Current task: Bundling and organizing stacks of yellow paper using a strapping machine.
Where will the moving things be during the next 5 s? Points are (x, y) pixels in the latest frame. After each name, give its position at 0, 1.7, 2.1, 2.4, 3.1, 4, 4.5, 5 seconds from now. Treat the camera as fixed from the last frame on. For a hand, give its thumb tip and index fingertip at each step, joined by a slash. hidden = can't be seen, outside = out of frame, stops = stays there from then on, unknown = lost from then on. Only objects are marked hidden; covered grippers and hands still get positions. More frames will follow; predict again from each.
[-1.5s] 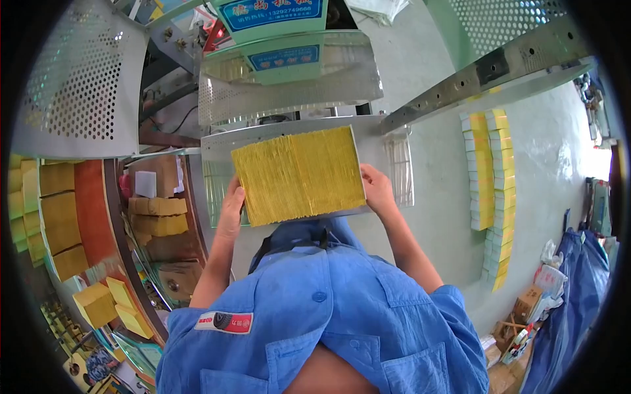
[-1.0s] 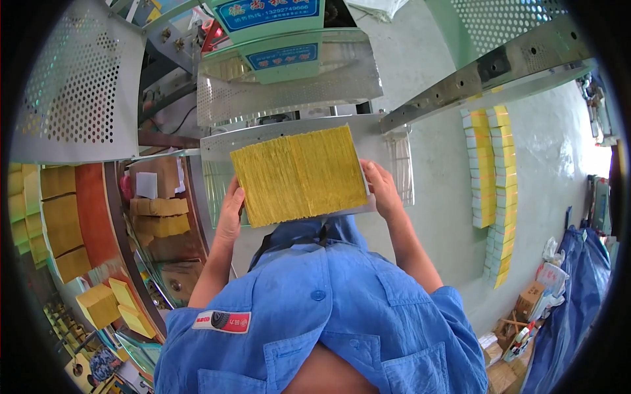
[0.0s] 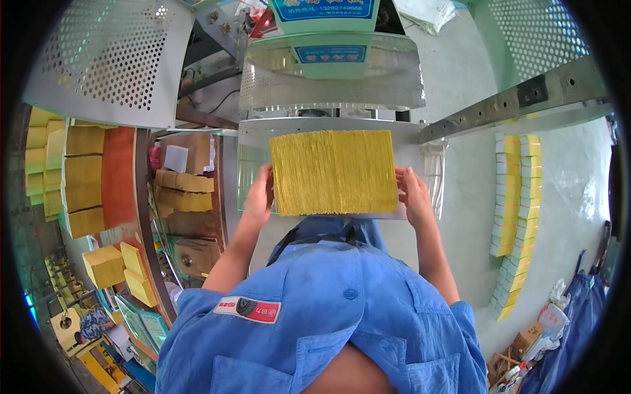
stack of yellow paper: (333, 172) (363, 165) (361, 166) (361, 163) (368, 107) (357, 106) (357, 109) (333, 179)
left hand: (265, 170)/(279, 164) (295, 154)/(307, 161) (295, 162)/(313, 164) (304, 158)/(315, 146) (317, 100)/(333, 97) (312, 107)/(322, 102) (299, 108)/(310, 104) (280, 171)/(284, 175)
right hand: (402, 172)/(392, 169) (416, 158)/(407, 154) (418, 160)/(409, 154) (421, 157)/(409, 144) (418, 108)/(407, 97) (381, 118)/(377, 117) (390, 114)/(394, 101) (394, 189)/(391, 189)

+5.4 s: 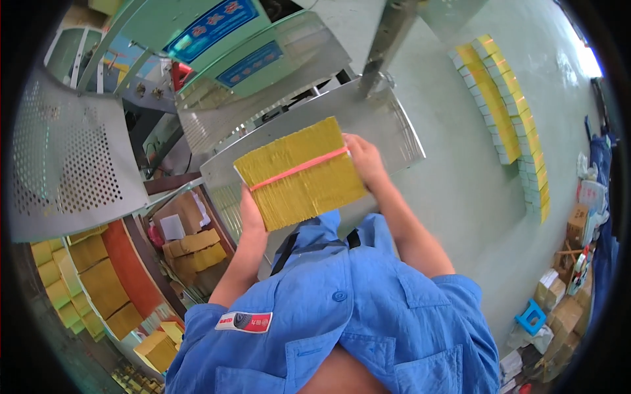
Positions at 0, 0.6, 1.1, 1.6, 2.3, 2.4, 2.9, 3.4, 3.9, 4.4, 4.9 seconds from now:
stack of yellow paper: (300, 173) (471, 228) (527, 198) (530, 181) (512, 173) (506, 174) (510, 166) (512, 166) hidden hidden hidden
left hand: (243, 180)/(261, 174) (446, 198)/(448, 203) (520, 172)/(520, 179) (521, 166)/(520, 171) (500, 173)/(493, 178) (499, 175)/(491, 179) (505, 173)/(499, 173) (456, 166)/(450, 166) (484, 240)/(479, 243) (463, 282)/(458, 283) (419, 290)/(420, 288)
right hand: (351, 140)/(344, 139) (490, 232)/(485, 223) (535, 209)/(531, 206) (537, 186)/(533, 185) (519, 169)/(517, 168) (521, 176)/(519, 176) (514, 173)/(511, 174) (503, 228)/(499, 230) (505, 176)/(501, 178) (460, 177)/(456, 179) (393, 212)/(390, 212)

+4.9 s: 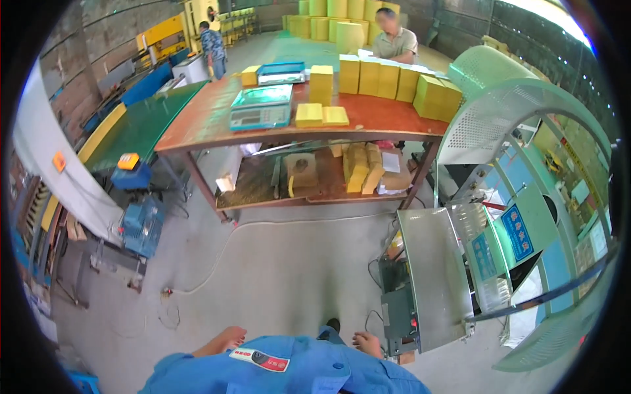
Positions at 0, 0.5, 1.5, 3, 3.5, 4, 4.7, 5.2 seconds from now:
white paper sheet: hidden hidden hidden (390, 174) (373, 177) (375, 174) (392, 89) (434, 82)
left hand: (247, 333)/(246, 335) (259, 230)/(261, 235) (334, 173)/(333, 178) (383, 167)/(379, 168) (364, 170)/(359, 171) (365, 167)/(359, 168) (383, 88)/(384, 90) (427, 79)/(421, 74)
right hand: (356, 336)/(353, 334) (343, 240)/(341, 241) (396, 174)/(401, 177) (399, 180)/(399, 181) (399, 177)/(400, 179) (400, 178)/(402, 180) (417, 137)/(418, 135) (415, 125)/(416, 123)

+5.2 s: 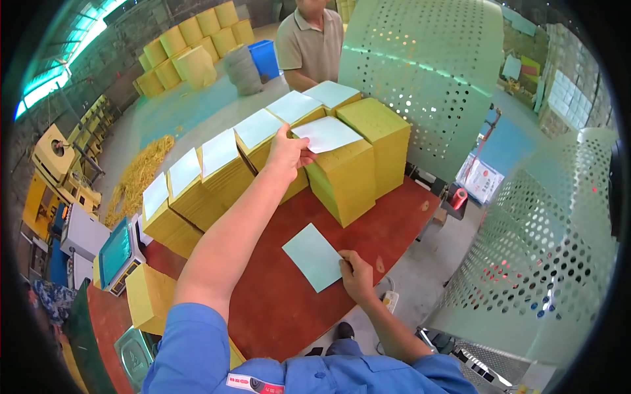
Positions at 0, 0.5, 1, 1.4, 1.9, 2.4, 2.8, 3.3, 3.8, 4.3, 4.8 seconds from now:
stack of yellow paper: (341, 175) (341, 175) (341, 175) (342, 172) (325, 217) (290, 322) (331, 377) outside outside outside outside
white paper sheet: (326, 135) (327, 139) (330, 142) (339, 144) (324, 196) (272, 330) (282, 367) outside hidden hidden hidden
white paper sheet: (314, 256) (311, 259) (312, 262) (344, 216) (333, 264) (351, 340) outside outside outside outside hidden
left hand: (307, 141)/(289, 127) (310, 148)/(297, 134) (299, 126)/(296, 120) (333, 135)/(327, 130) (318, 185)/(323, 177) (268, 322)/(270, 287) (287, 369)/(292, 325) outside/(435, 393) outside outside outside
right hand: (342, 261)/(341, 256) (338, 265)/(338, 258) (344, 267)/(343, 263) (373, 214)/(372, 212) (365, 270)/(365, 267) (332, 349)/(329, 348) outside outside outside outside outside

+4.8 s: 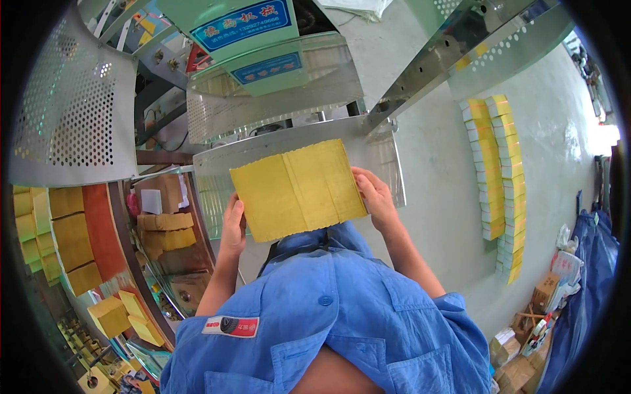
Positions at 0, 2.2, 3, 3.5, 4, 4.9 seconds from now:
stack of yellow paper: (298, 190) (301, 136) (324, 129) (306, 163) (311, 183) (314, 184)
white paper sheet: hidden hidden hidden (250, 199) (257, 216) hidden
left hand: (239, 201)/(248, 190) (266, 160)/(274, 145) (268, 159)/(276, 148) (229, 174)/(249, 161) (251, 198)/(266, 195) (256, 196)/(271, 182)
right hand: (359, 177)/(348, 173) (302, 137)/(307, 82) (386, 151)/(392, 136) (363, 165)/(366, 161) (367, 164)/(362, 161) (366, 168)/(357, 150)

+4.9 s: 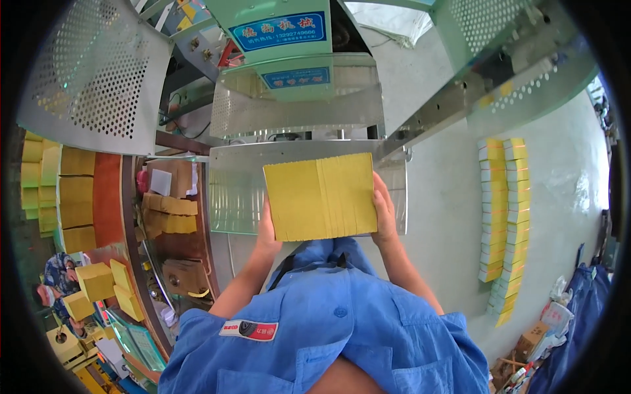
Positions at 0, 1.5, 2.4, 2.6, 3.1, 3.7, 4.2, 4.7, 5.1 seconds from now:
stack of yellow paper: (321, 197) (326, 131) (309, 159) (294, 187) (297, 192) (298, 178) (359, 266) (455, 324) (502, 314)
left hand: (265, 197)/(281, 187) (280, 131)/(289, 124) (263, 160)/(276, 153) (251, 188)/(255, 187) (254, 195)/(250, 192) (251, 159)/(268, 160) (342, 226)/(353, 232) (473, 299)/(468, 299) (516, 290)/(510, 293)
right hand: (374, 190)/(369, 172) (373, 124)/(367, 114) (359, 151)/(348, 143) (349, 183)/(349, 175) (352, 183)/(349, 184) (346, 174)/(343, 167) (399, 280)/(396, 268) (462, 339)/(463, 331) (504, 330)/(504, 325)

